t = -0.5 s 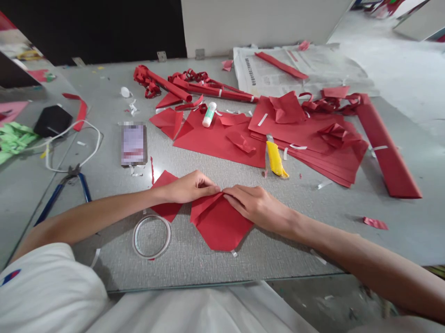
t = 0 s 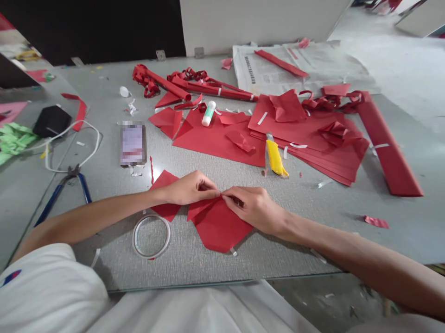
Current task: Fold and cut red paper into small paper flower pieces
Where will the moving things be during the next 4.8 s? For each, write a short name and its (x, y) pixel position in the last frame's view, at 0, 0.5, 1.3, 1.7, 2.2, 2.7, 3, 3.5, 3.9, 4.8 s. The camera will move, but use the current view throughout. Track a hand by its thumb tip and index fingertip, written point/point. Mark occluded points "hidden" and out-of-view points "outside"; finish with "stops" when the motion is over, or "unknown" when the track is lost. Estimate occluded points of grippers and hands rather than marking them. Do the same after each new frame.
creased red paper piece: (219, 221) (220, 220) (236, 195) (235, 200) (232, 205) (231, 193) (222, 194) (225, 192) (221, 180) (227, 176)
left hand: (221, 195)/(217, 205) (220, 194)/(216, 203) (223, 192)/(217, 193) (226, 197)/(217, 200) (227, 190)/(215, 200) (220, 186)/(221, 181) (209, 177)/(218, 167) (206, 178)/(217, 176) (207, 174)/(203, 157) (206, 186)/(220, 183)
right hand: (224, 193)/(219, 200) (220, 191)/(221, 202) (237, 169)/(242, 178) (232, 176)/(235, 185) (228, 177)/(231, 189) (229, 179)/(222, 159) (228, 176)/(224, 168) (234, 171)/(236, 173) (235, 170)/(241, 169) (246, 187)/(226, 186)

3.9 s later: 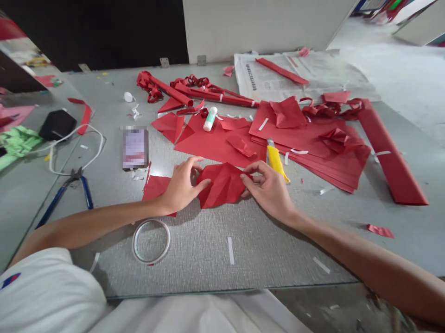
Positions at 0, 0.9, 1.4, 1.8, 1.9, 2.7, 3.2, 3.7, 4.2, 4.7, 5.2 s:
left hand: (208, 179)/(204, 162) (207, 191)/(221, 188) (212, 191)/(218, 191) (212, 197)/(221, 191) (212, 197)/(222, 191) (210, 210)/(214, 212) (210, 211)/(216, 215) (211, 211)/(215, 214) (210, 212)/(212, 215) stops
right hand: (236, 175)/(242, 174) (247, 192)/(227, 191) (243, 193)/(231, 197) (240, 188)/(226, 191) (237, 182)/(227, 182) (235, 176)/(230, 180) (229, 175)/(226, 180) (238, 185)/(242, 183) (244, 181)/(250, 184) (236, 179)/(235, 182) (229, 182)/(217, 179)

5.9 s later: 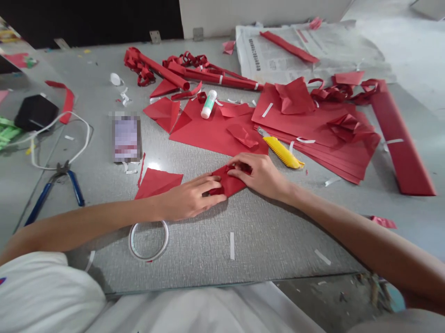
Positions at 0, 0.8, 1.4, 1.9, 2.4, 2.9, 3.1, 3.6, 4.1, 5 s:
left hand: (211, 202)/(225, 200) (212, 197)/(219, 200) (215, 196)/(226, 188) (216, 196)/(227, 186) (217, 198)/(224, 183) (216, 198)/(229, 181) (215, 196)/(226, 181) (215, 195)/(225, 179) (212, 195)/(224, 180) (210, 190)/(226, 169)
right hand: (227, 168)/(223, 170) (236, 166)/(236, 173) (236, 164)/(234, 169) (243, 200)/(227, 182) (241, 199)/(227, 177) (239, 195)/(226, 176) (242, 194)/(229, 174) (250, 202)/(228, 177) (245, 213)/(224, 193) (236, 180)/(225, 167)

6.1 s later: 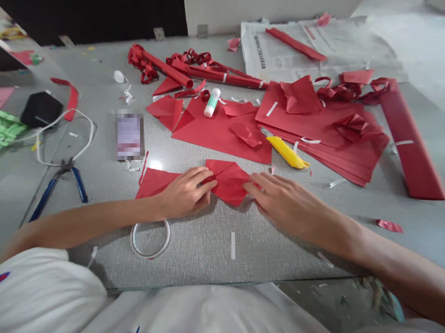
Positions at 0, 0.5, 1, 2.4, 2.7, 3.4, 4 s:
left hand: (206, 189)/(217, 186) (212, 191)/(224, 184) (216, 197)/(217, 177) (217, 199)/(220, 183) (217, 199)/(219, 184) (215, 199)/(221, 182) (213, 189)/(215, 189)
right hand: (260, 194)/(246, 198) (238, 166)/(241, 159) (237, 169)/(244, 163) (234, 197)/(220, 198) (236, 199)/(220, 191) (262, 210)/(249, 209) (244, 171)/(242, 166)

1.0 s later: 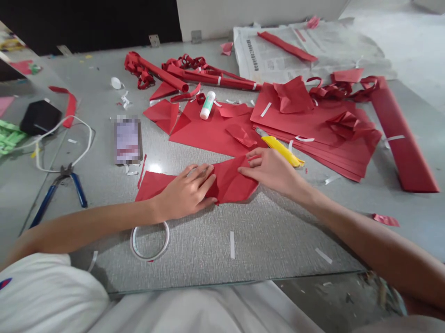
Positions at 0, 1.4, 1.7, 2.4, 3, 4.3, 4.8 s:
creased red paper piece: (232, 181) (219, 185) (219, 185) (223, 187) (230, 181) (228, 187) (227, 189)
left hand: (215, 197)/(215, 178) (215, 199)/(217, 184) (215, 199)/(217, 184) (213, 199)/(218, 182) (211, 190)/(213, 189) (216, 203)/(219, 194) (208, 188)/(217, 190)
right hand: (234, 169)/(240, 163) (232, 197)/(219, 198) (234, 199)/(218, 191) (259, 209)/(247, 208) (240, 171)/(238, 166) (232, 166)/(238, 159) (241, 173)/(229, 174)

